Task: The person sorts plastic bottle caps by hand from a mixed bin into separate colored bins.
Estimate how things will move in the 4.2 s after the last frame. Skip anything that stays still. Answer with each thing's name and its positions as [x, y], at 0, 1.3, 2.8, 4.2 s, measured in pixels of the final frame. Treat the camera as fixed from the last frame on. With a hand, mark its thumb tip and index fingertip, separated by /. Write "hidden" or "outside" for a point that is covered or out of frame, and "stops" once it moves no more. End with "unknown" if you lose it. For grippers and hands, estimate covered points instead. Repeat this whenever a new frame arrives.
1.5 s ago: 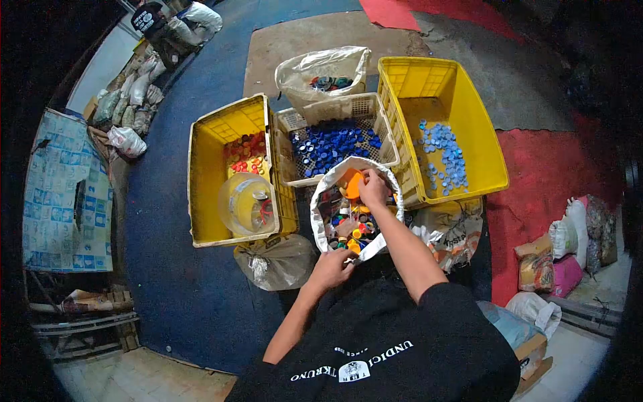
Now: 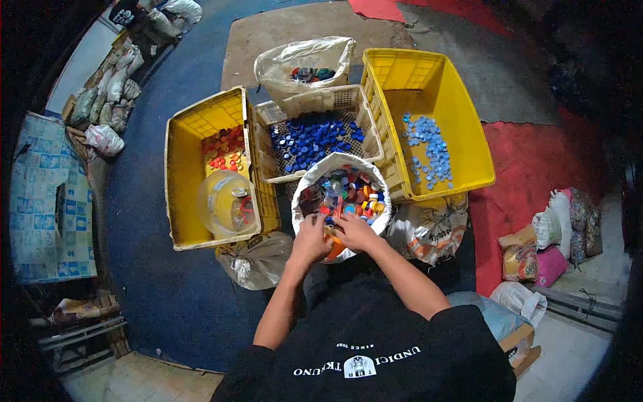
orange plastic scoop: [335, 248] hidden [324, 240] [324, 240]
left hand: [330, 238]/[324, 215] [331, 220]/[335, 218] [299, 222]/[315, 218] [319, 250]/[313, 240]
right hand: [336, 231]/[336, 216] [362, 200]/[357, 193] [331, 216]/[334, 213] [311, 212]/[310, 209]

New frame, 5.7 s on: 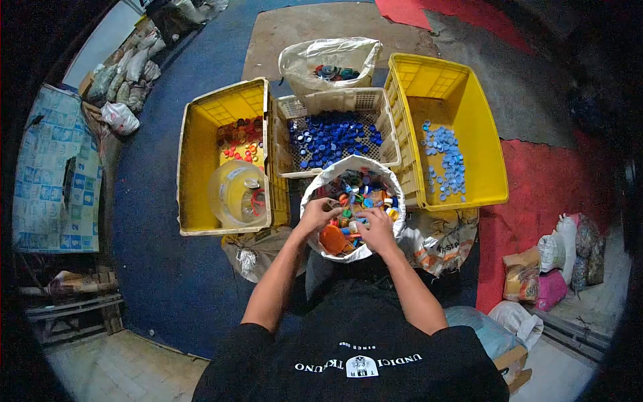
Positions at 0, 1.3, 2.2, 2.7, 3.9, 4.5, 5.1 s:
brown bottle cap: hidden hidden [364, 234] [379, 229] hidden hidden hidden
left hand: [340, 210]/[336, 207] [327, 213]/[325, 199] [358, 243]/[349, 222] [338, 233]/[335, 213] [351, 250]/[352, 249] [363, 245]/[355, 242] [360, 224]/[354, 218]
right hand: [360, 223]/[362, 216] [373, 218]/[368, 213] [361, 223]/[353, 223] [382, 216]/[373, 217] [378, 236]/[372, 221] [375, 244]/[376, 238] [368, 224]/[369, 224]

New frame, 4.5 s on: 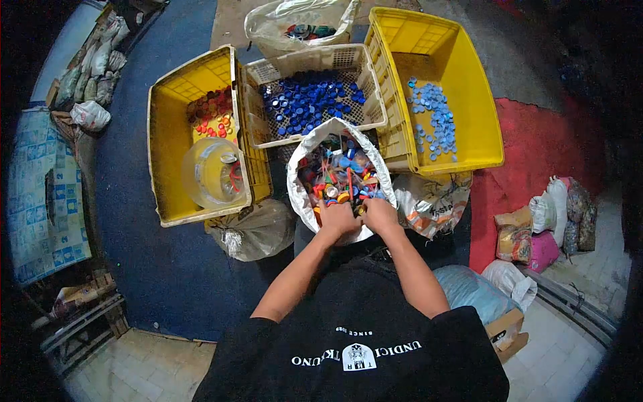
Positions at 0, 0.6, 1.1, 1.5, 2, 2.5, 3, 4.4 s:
brown bottle cap: hidden hidden hidden [358, 201] [328, 210] [332, 209] [310, 211] hidden
left hand: [353, 216]/[344, 213] [349, 196]/[341, 190] [346, 211]/[334, 192] [332, 200]/[339, 196] [317, 196]/[328, 191] [321, 202]/[332, 193] [299, 203]/[309, 197] [336, 219]/[325, 211]
right hand: [365, 215]/[366, 208] [357, 195]/[358, 195] [352, 204]/[350, 199] [363, 184]/[349, 189] [335, 212]/[333, 196] [339, 215]/[336, 205] [323, 199]/[320, 195] [348, 203]/[341, 189]

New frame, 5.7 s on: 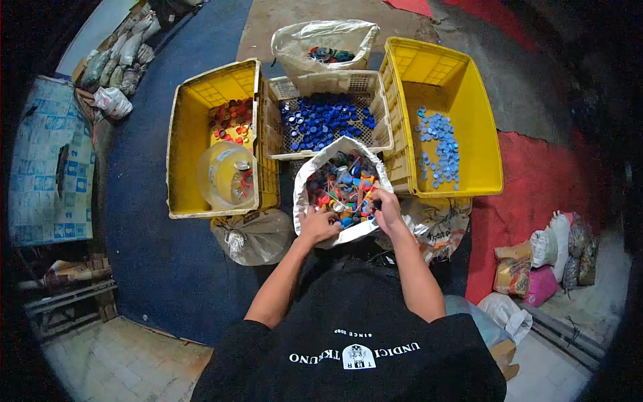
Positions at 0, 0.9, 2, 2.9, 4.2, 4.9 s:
handful of dark blue caps: hidden [365, 204] [355, 211] [382, 219] [360, 220] hidden
left hand: [339, 226]/[334, 216] [342, 214]/[337, 204] [358, 212]/[348, 196] [363, 180]/[360, 166] [334, 210]/[336, 208] [307, 193]/[309, 188]
right hand: [375, 193]/[370, 194] [352, 207]/[356, 198] [361, 196]/[351, 202] [384, 203]/[382, 207] [362, 200]/[352, 208] [371, 175]/[366, 174]

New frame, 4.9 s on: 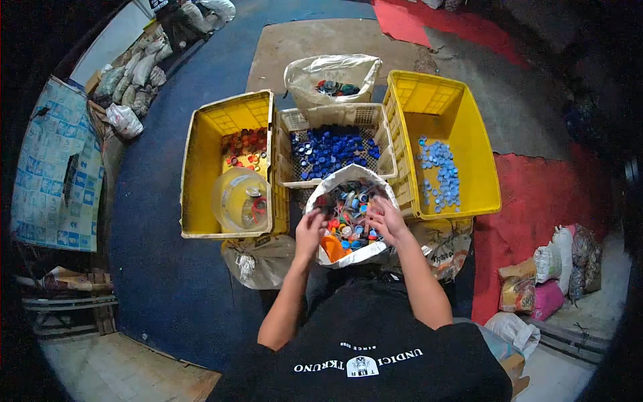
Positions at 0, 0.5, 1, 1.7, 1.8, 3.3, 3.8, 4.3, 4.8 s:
light blue bottle caps: hidden [354, 203] [384, 219] hidden hidden [444, 191] hidden hidden hidden
left hand: [320, 216]/[321, 211] [344, 268]/[352, 257] [355, 230]/[355, 223] [332, 229]/[325, 219] [328, 235]/[321, 224] [423, 189]/[419, 174] [362, 269]/[356, 256] [359, 268]/[360, 261] [354, 234]/[364, 222]
right hand: [378, 198]/[373, 199] [353, 205]/[357, 199] [378, 221]/[382, 215] [361, 229]/[360, 224] [360, 231]/[360, 227] [465, 208]/[443, 201] [380, 228]/[379, 222] [353, 249]/[362, 235] [354, 273]/[359, 265]

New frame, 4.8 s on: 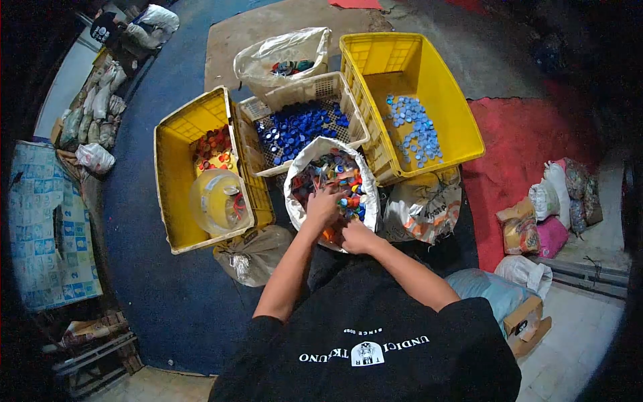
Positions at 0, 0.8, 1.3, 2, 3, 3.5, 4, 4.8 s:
left hand: [337, 207]/[344, 194] [336, 211]/[332, 203] [337, 217]/[336, 210] [362, 191]/[359, 185] [322, 197]/[330, 194] [318, 196]/[330, 195] [317, 198]/[331, 196] [322, 194]/[328, 192]
right hand: [347, 247]/[350, 238] [367, 209]/[364, 200] [362, 210]/[359, 202] [363, 221]/[361, 221] [363, 188]/[367, 184] [358, 190]/[354, 185] [355, 187]/[358, 180] [368, 191]/[370, 188]

